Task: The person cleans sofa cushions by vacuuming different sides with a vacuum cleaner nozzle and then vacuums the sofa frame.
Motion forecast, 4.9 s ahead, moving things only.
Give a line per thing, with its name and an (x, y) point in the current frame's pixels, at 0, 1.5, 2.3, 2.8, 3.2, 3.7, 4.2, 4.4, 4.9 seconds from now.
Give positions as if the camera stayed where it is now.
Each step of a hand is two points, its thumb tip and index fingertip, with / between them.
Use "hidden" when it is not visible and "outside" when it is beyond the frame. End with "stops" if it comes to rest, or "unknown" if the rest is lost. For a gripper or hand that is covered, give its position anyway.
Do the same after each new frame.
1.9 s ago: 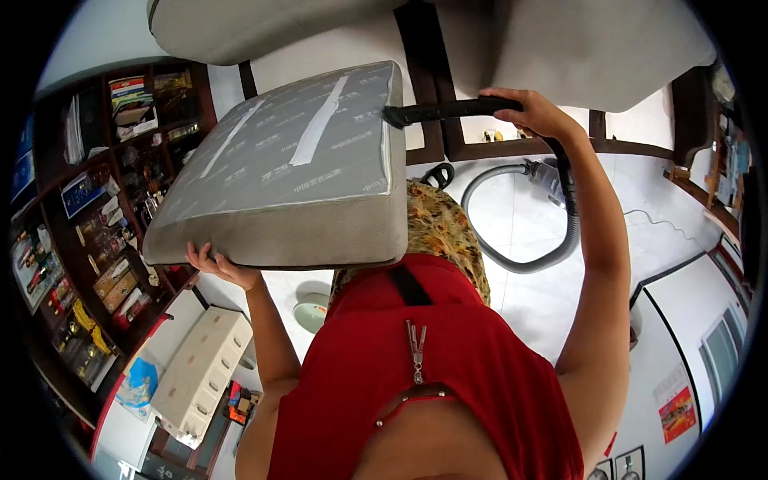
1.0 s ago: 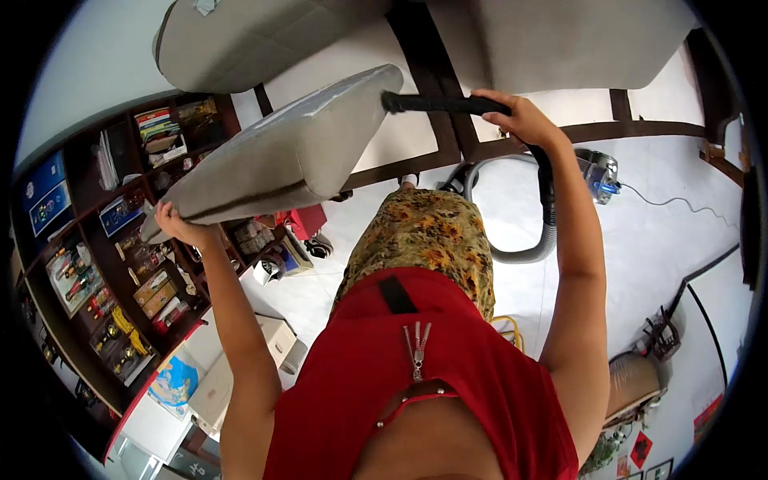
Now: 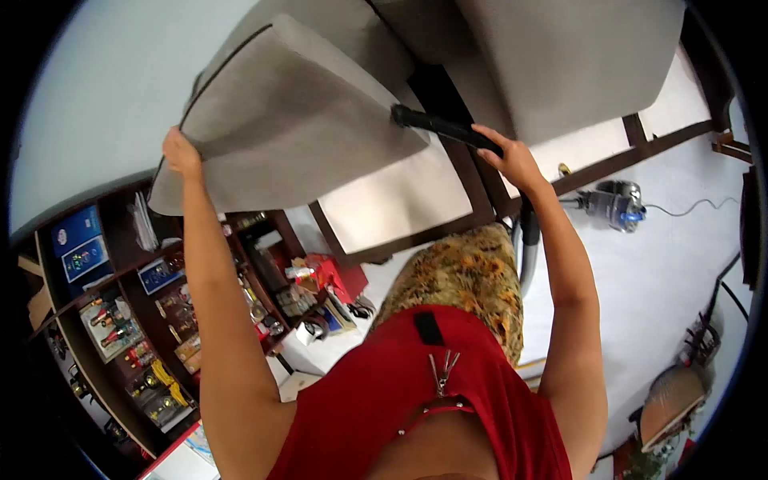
grey sofa seat cushion: (282, 126) (278, 109) stops
black vacuum nozzle with hose: (454, 130) (301, 135) (228, 134) (274, 126) (247, 73) (327, 123) (279, 89) (338, 118) (450, 73)
left hand: (176, 129)/(175, 127) (399, 201)/(401, 184) (311, 208)/(297, 182) (361, 207)/(349, 181) (321, 162)/(321, 138) (386, 209)/(395, 198) (362, 167)/(361, 147) (404, 204)/(401, 184) (490, 131)/(483, 117)
right hand: (482, 154)/(478, 127) (323, 164)/(296, 133) (230, 179)/(201, 149) (274, 176)/(257, 136) (239, 123)/(235, 74) (318, 172)/(325, 125) (288, 142)/(281, 95) (340, 159)/(348, 111) (470, 187)/(498, 143)

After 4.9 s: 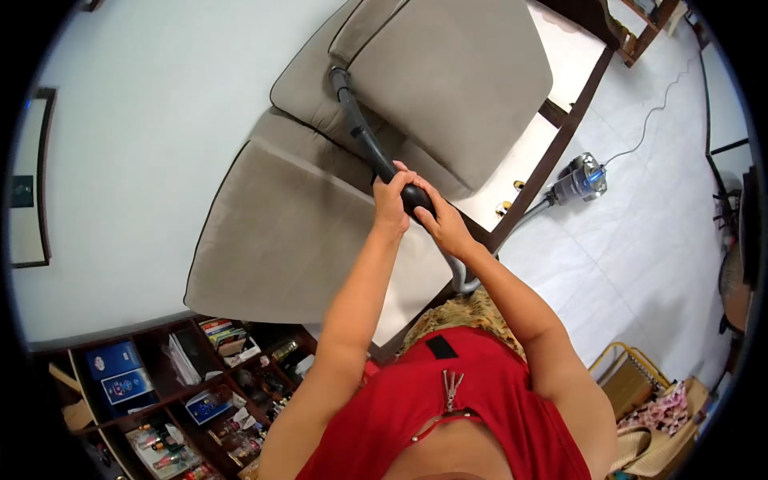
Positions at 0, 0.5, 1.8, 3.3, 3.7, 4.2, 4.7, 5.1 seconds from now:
black vacuum nozzle with hose: (374, 154) (433, 176) (419, 160) (502, 67) (522, 127) (492, 56) (523, 99) (509, 29)
left hand: (409, 173)/(402, 168) (472, 203)/(466, 198) (422, 141)/(419, 144) (483, 31)/(475, 45) (510, 104)/(503, 114) (473, 26)/(468, 37) (519, 73)/(511, 82) (499, 2)/(494, 17)
right hand: (416, 210)/(421, 178) (477, 241)/(480, 207) (448, 215)/(467, 185) (528, 113)/(532, 97) (550, 166)/(554, 152) (520, 98)/(525, 86) (546, 147)/(553, 134) (530, 68)/(537, 63)

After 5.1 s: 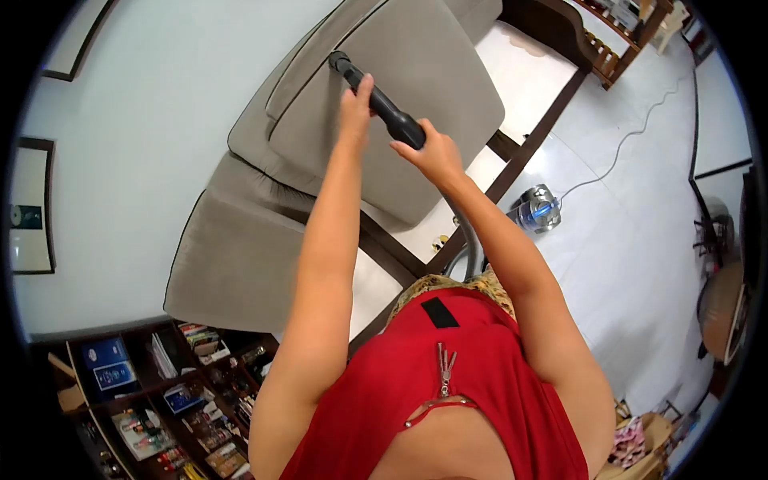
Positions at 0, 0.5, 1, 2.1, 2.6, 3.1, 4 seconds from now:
grey sofa seat cushion: (242, 264) (242, 264) (242, 264) (247, 258) (253, 287) (272, 310) (258, 317)
black vacuum nozzle with hose: (379, 103) (426, 129) (372, 152) (332, 271) (375, 242) (393, 263) (444, 271)
left hand: (368, 76)/(371, 89) (418, 145)/(428, 157) (306, 275)/(309, 278) (206, 199)/(199, 197) (224, 259)/(220, 251) (287, 301)/(280, 270) (221, 332)/(212, 293)
right hand: (393, 145)/(416, 130) (464, 175)/(471, 163) (413, 193)/(426, 177) (348, 290)/(360, 273) (400, 301)/(413, 288) (419, 318)/(429, 301) (466, 322)/(472, 304)

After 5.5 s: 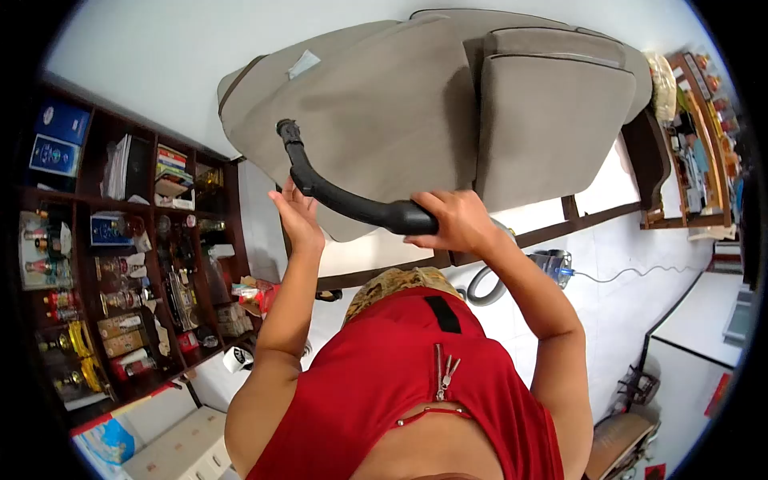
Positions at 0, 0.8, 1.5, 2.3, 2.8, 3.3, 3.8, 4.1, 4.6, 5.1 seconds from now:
black vacuum nozzle with hose: (342, 202) (419, 127) (270, 194) (388, 128) (328, 125) (458, 79) (365, 124) (423, 105) (485, 97) (405, 89)
left hand: (272, 186)/(291, 172) (419, 116)/(378, 124) (265, 183)/(254, 185) (390, 113)/(378, 113) (322, 110)/(317, 116) (464, 68)/(448, 68) (364, 108)/(352, 113) (426, 91)/(408, 93) (494, 85)/(474, 81) (403, 76)/(387, 78)
right hand: (413, 240)/(418, 202) (460, 154)/(467, 126) (310, 210)/(311, 184) (444, 167)/(448, 128) (376, 145)/(380, 115) (502, 120)/(514, 94) (417, 155)/(425, 126) (469, 139)/(478, 113) (519, 147)/(531, 123) (452, 123)/(464, 103)

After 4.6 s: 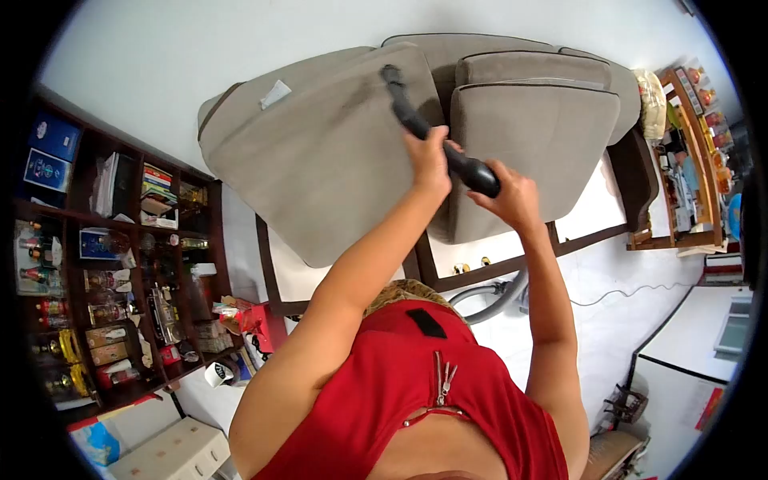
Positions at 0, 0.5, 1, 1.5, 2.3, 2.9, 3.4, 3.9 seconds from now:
black vacuum nozzle with hose: (434, 140) (354, 134) (477, 123) (382, 166) (358, 175) (415, 185) (335, 211) (386, 212)
left hand: (444, 128)/(425, 123) (354, 119)/(341, 120) (480, 107)/(461, 97) (379, 151)/(367, 152) (359, 160)/(346, 159) (421, 173)/(405, 169) (331, 197)/(329, 201) (391, 199)/(387, 203)
right hand: (470, 193)/(485, 166) (399, 169)/(415, 146) (495, 167)/(512, 150) (421, 202)/(432, 178) (407, 204)/(415, 177) (457, 221)/(463, 191) (377, 228)/(378, 201) (433, 242)/(436, 211)

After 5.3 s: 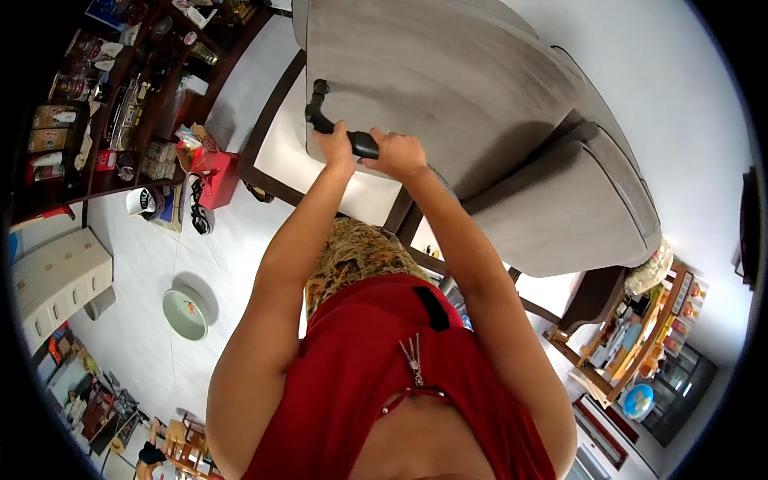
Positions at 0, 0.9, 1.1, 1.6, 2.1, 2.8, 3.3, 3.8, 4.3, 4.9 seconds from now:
black vacuum nozzle with hose: (336, 132) (416, 176) (444, 169) (495, 207) (355, 153) (393, 200) (391, 199) (388, 207) (366, 178) (500, 238)
left hand: (344, 120)/(321, 121) (426, 167)/(406, 159) (452, 161)/(434, 156) (513, 210)/(495, 204) (364, 141)/(358, 145) (406, 192)/(402, 194) (399, 192)/(396, 196) (397, 197)/(399, 202) (375, 171)/(376, 178) (511, 234)/(500, 235)
right hand: (361, 165)/(374, 140) (447, 214)/(459, 187) (475, 208)/(486, 182) (518, 253)/(533, 229) (387, 181)/(396, 156) (426, 231)/(431, 204) (417, 225)/(424, 201) (419, 236)/(425, 208) (398, 206)/(406, 183) (516, 270)/(529, 252)

